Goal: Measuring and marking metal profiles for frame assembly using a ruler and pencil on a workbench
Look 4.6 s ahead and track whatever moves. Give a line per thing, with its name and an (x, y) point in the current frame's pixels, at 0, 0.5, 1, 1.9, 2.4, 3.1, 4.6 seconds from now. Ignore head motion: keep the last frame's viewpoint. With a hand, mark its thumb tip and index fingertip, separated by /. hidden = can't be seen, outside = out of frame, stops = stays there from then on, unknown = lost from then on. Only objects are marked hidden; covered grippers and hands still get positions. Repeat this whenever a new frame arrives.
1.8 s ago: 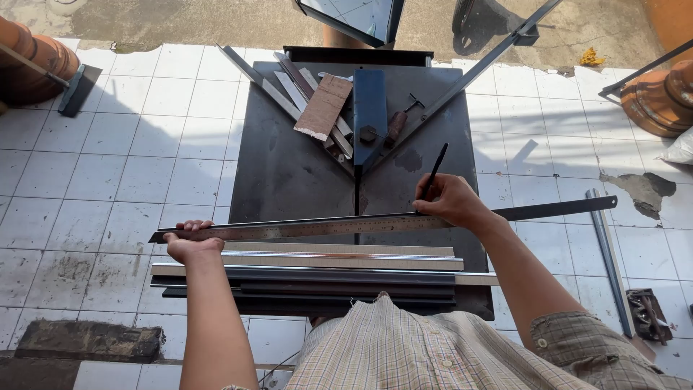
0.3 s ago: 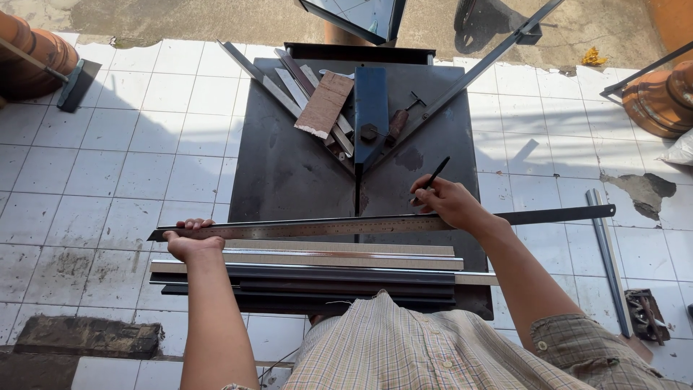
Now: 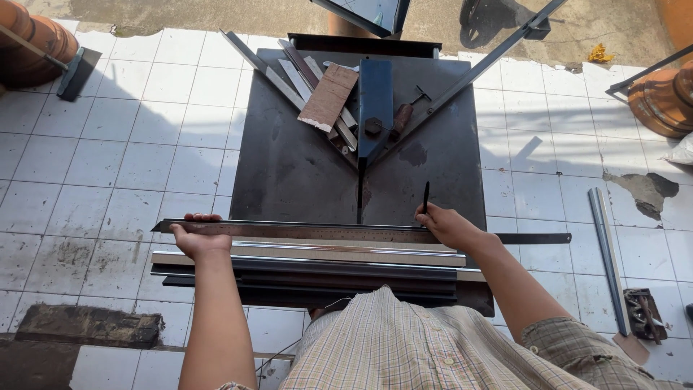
long steel ruler: (368, 234) (372, 257) (379, 257) stops
black pen: (426, 202) (426, 227) (403, 235) hidden hidden hidden hidden
black and silver frame profile: (292, 224) (302, 244) (304, 245) (306, 201) (456, 112) (425, 140) (422, 135)
left hand: (173, 229)/(188, 218) (215, 224)/(197, 244) (339, 248)/(340, 243) (348, 225)/(358, 225) (343, 177)/(346, 159) (315, 179)/(312, 162) (319, 181)/(314, 162)
right hand: (419, 215)/(417, 218) (420, 233)/(419, 237) (416, 238)/(416, 232) (426, 211)/(416, 209) (448, 159)/(421, 149) (393, 180)/(411, 174) (393, 168)/(409, 155)

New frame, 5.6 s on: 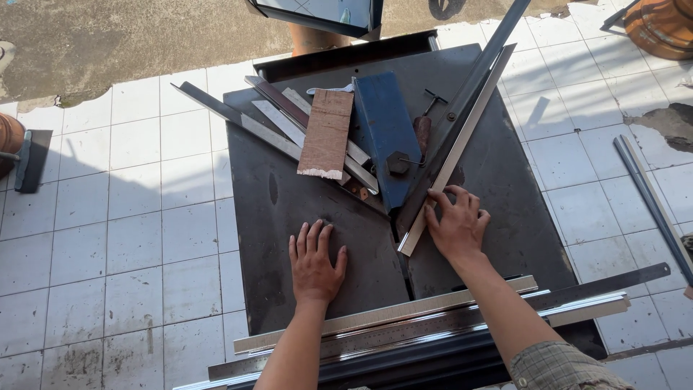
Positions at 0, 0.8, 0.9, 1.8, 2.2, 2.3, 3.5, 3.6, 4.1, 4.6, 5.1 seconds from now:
right hand: (426, 206)/(432, 196) (421, 197)/(436, 180) (424, 198)/(438, 179) (421, 197)/(430, 173) (419, 197)/(430, 173) (419, 195)/(431, 172) (424, 204)/(424, 186) (419, 202)/(428, 198) (421, 197)/(428, 183) (421, 190)/(438, 164) (430, 183)/(441, 160)

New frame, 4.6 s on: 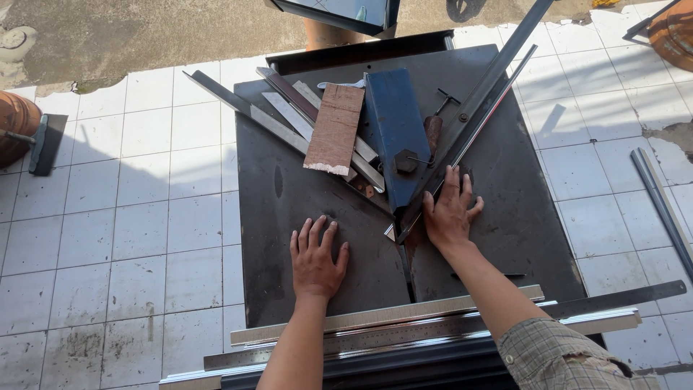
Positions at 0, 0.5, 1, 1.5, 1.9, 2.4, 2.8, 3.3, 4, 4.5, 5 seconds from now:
black and silver frame profile: (467, 144) (467, 142) (465, 144) (463, 140) (456, 110) (464, 139) (471, 155) (468, 141) stops
sliding miter saw table: (398, 206) (398, 206) (398, 206) (398, 206) (390, 170) (396, 201) stops
left hand: (346, 245)/(337, 226) (346, 245)/(336, 226) (346, 246)/(336, 226) (346, 241)/(336, 221) (340, 207)/(330, 189) (345, 240)/(335, 221) stops
right hand: (428, 193)/(447, 167) (437, 186)/(450, 163) (425, 198)/(438, 179) (425, 194)/(436, 175) (417, 162)/(430, 144) (425, 193)/(438, 173) (429, 199)/(443, 190) (430, 186)/(442, 169) (435, 178)/(448, 171) (429, 193)/(438, 174) (426, 196)/(436, 177)

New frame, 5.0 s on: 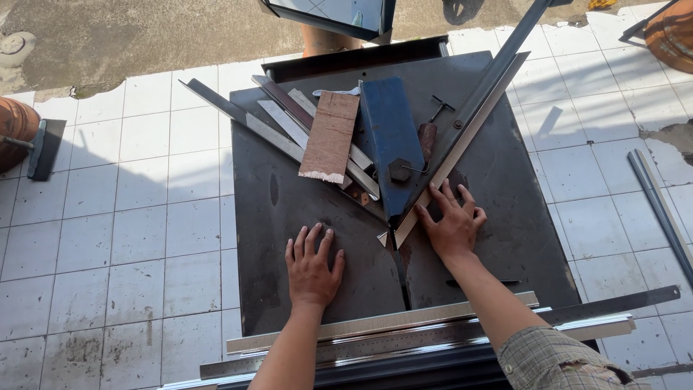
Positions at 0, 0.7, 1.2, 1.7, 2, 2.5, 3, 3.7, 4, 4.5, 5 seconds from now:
black and silver frame profile: (461, 149) (452, 117) (460, 144) (459, 139) (452, 119) (459, 144) (461, 160) (457, 156) (458, 156) (459, 152) (460, 150)
sliding miter saw table: (393, 212) (386, 176) (392, 207) (391, 203) (385, 179) (392, 206) (393, 212) stops
left hand: (341, 252)/(332, 233) (335, 216)/(326, 197) (341, 247)/(331, 228) (341, 241)/(331, 223) (335, 217)/(327, 199) (342, 246)/(332, 227) stops
right hand: (422, 205)/(432, 186) (411, 172)/(422, 153) (418, 201)/(429, 183) (417, 198)/(428, 180) (411, 174)/(422, 157) (417, 202)/(428, 183) (424, 205)/(444, 195) (434, 196)/(436, 184) (428, 200)/(437, 180) (422, 202)/(438, 176) (421, 202)/(438, 174)

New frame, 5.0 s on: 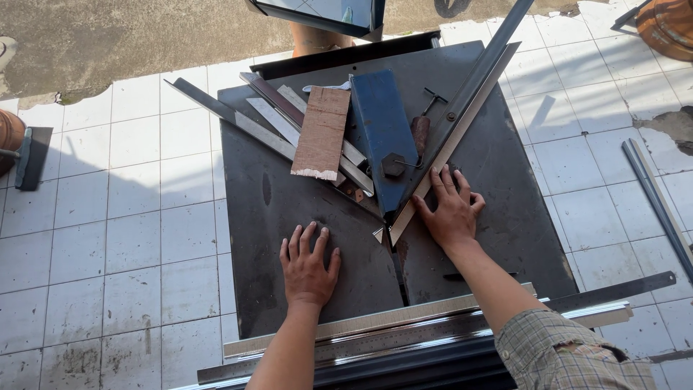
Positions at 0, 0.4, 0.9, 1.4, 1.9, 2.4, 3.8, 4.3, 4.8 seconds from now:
black and silver frame profile: (454, 143) (454, 143) (451, 129) (447, 120) (457, 142) (460, 153) (453, 141) (451, 138) (442, 107)
sliding miter saw table: (388, 208) (388, 208) (385, 195) (381, 183) (386, 206) (386, 206) (386, 206) (386, 206) (378, 169)
left hand: (338, 250)/(328, 232) (338, 249)/(328, 232) (335, 236)/(326, 217) (333, 224)/(323, 206) (337, 247)/(326, 228) (336, 247)/(327, 229) (337, 248)/(326, 229) (336, 245)/(326, 227) (330, 209)/(320, 192)
right hand: (417, 198)/(433, 169) (416, 196)/(431, 168) (414, 183)/(429, 157) (410, 171)/(426, 147) (420, 195)/(424, 183) (428, 208)/(437, 195) (413, 202)/(423, 176) (411, 201)/(422, 175) (403, 166)/(414, 143)

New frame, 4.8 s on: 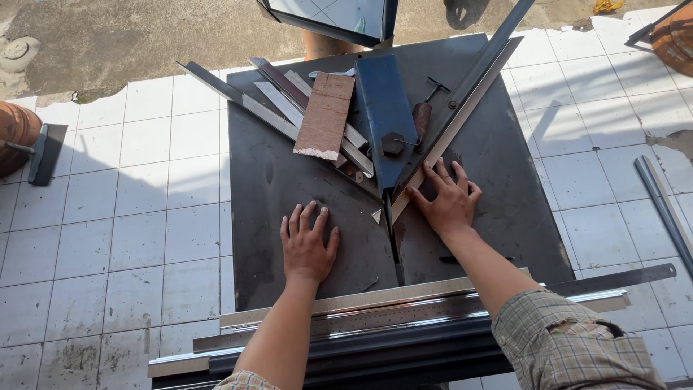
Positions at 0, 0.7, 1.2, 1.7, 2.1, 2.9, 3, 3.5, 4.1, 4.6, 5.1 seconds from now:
black and silver frame profile: (455, 131) (461, 169) (463, 169) (463, 162) (463, 160) (464, 159) (464, 160) (461, 149) (458, 147) (465, 175) (467, 170)
sliding miter saw table: (387, 191) (393, 222) (393, 222) (393, 222) (393, 222) (393, 222) (393, 222) (391, 212) (390, 209) (393, 222) (393, 222)
left hand: (336, 230)/(327, 211) (340, 263)/(330, 243) (340, 263)/(331, 243) (340, 264)/(331, 244) (339, 265)/(331, 245) (340, 264)/(331, 245) (339, 264)/(330, 245) (338, 252)/(330, 232) (338, 249)/(330, 230) (340, 265)/(331, 245) (341, 265)/(332, 245)
right hand: (412, 189)/(424, 165) (417, 216)/(441, 214) (430, 220)/(445, 206) (427, 221)/(431, 200) (419, 221)/(438, 192) (418, 224)/(433, 197) (418, 224)/(433, 197) (415, 213)/(431, 187) (413, 209)/(429, 183) (421, 220)/(447, 223) (438, 216)/(445, 225)

